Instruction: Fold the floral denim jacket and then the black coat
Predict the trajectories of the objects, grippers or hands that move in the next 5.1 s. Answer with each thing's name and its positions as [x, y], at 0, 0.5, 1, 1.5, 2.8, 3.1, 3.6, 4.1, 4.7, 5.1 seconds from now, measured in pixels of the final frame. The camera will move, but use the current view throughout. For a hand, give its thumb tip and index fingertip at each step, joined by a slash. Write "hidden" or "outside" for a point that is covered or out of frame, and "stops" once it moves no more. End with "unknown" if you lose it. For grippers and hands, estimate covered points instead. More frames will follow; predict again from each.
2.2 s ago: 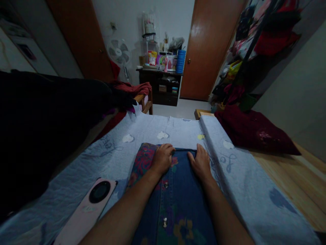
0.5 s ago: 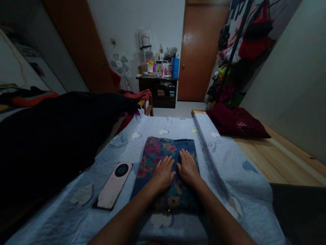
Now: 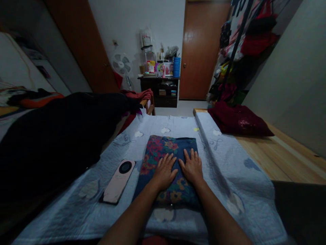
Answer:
left hand: [177, 171]/[177, 159] [177, 171]/[176, 158] [156, 152]/[156, 144] [156, 141]/[150, 138] [167, 156]/[167, 147] [171, 152]/[174, 145] [173, 152]/[174, 145] [176, 178]/[176, 165] [175, 189]/[172, 170] [165, 189]/[163, 171]
right hand: [180, 160]/[185, 150] [191, 160]/[190, 151] [171, 166]/[171, 156] [171, 166]/[171, 156] [170, 166]/[171, 156] [170, 167]/[171, 156] [169, 181]/[172, 165] [181, 180]/[180, 167] [181, 182]/[183, 169] [187, 183]/[190, 169]

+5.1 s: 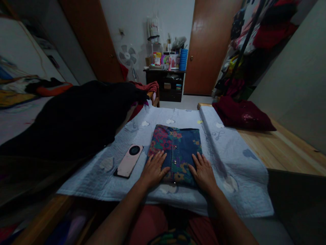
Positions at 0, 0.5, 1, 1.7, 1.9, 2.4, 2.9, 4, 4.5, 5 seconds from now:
left hand: [169, 168]/[167, 154] [168, 164]/[166, 153] [179, 170]/[179, 157] [178, 157]/[177, 145] [179, 157]/[176, 145] [179, 157]/[176, 145] [179, 157]/[176, 145] [161, 136]/[159, 134] [163, 136]/[163, 135] unknown
right hand: [189, 165]/[192, 155] [189, 163]/[195, 153] [181, 161]/[183, 151] [180, 145]/[177, 139] [177, 146]/[173, 139] [173, 139]/[172, 134] [173, 137]/[174, 131] [194, 142]/[196, 140] [190, 143]/[190, 142] [191, 141]/[189, 142]

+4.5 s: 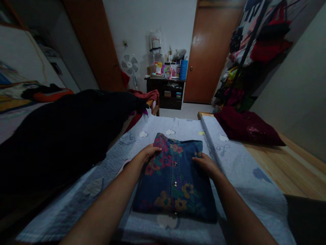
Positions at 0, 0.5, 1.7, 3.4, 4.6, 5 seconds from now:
floral denim jacket: [176, 171] [176, 172] [181, 137] [180, 182] [180, 188] [180, 190]
right hand: [192, 159]/[192, 158] [193, 158]/[192, 158] [197, 129]/[199, 122] [208, 198]/[207, 187] [222, 238]/[226, 194] [217, 217]/[207, 204]

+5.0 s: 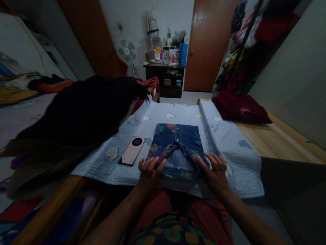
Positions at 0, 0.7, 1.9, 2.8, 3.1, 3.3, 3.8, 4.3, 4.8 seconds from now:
left hand: [160, 167]/[166, 161] [166, 163]/[173, 160] [174, 158]/[176, 157] [178, 146]/[177, 148] [178, 148]/[176, 150] [177, 155]/[176, 156] [177, 171]/[177, 172] [173, 180]/[177, 177] [164, 179]/[166, 180]
right hand: [205, 168]/[197, 159] [196, 164]/[190, 151] [184, 163]/[178, 160] [185, 170]/[182, 166] [182, 169]/[180, 168] [177, 172]/[176, 173] [202, 171]/[197, 165] [200, 174]/[195, 168] [196, 179]/[194, 178]

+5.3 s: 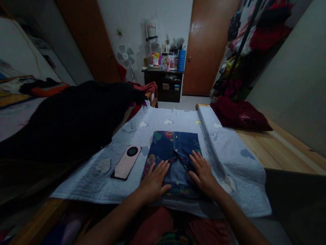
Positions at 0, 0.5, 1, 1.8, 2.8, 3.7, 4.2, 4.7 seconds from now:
floral denim jacket: [176, 159] [176, 160] [175, 160] [176, 153] [177, 147] stops
left hand: [169, 184]/[171, 164] [156, 152]/[154, 144] [160, 149]/[160, 148] [158, 146]/[158, 132] [167, 138]/[171, 131] [182, 147]/[182, 138] stops
right hand: [190, 171]/[189, 156] [197, 155]/[198, 149] [193, 152]/[194, 151] [195, 149]/[198, 137] [175, 153]/[176, 141] [194, 136]/[192, 136] [196, 136]/[193, 136] [199, 131]/[199, 133]

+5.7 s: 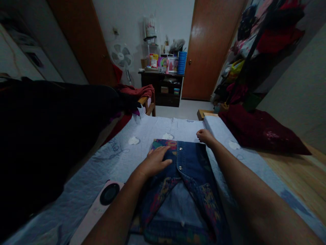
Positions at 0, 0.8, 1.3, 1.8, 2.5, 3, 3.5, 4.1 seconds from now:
right hand: [195, 136]/[197, 136] [196, 127]/[195, 126] [197, 121]/[196, 121] [200, 118]/[197, 118] [178, 138]/[177, 133] [172, 151]/[171, 141] [176, 152]/[182, 142] [186, 153]/[193, 146]

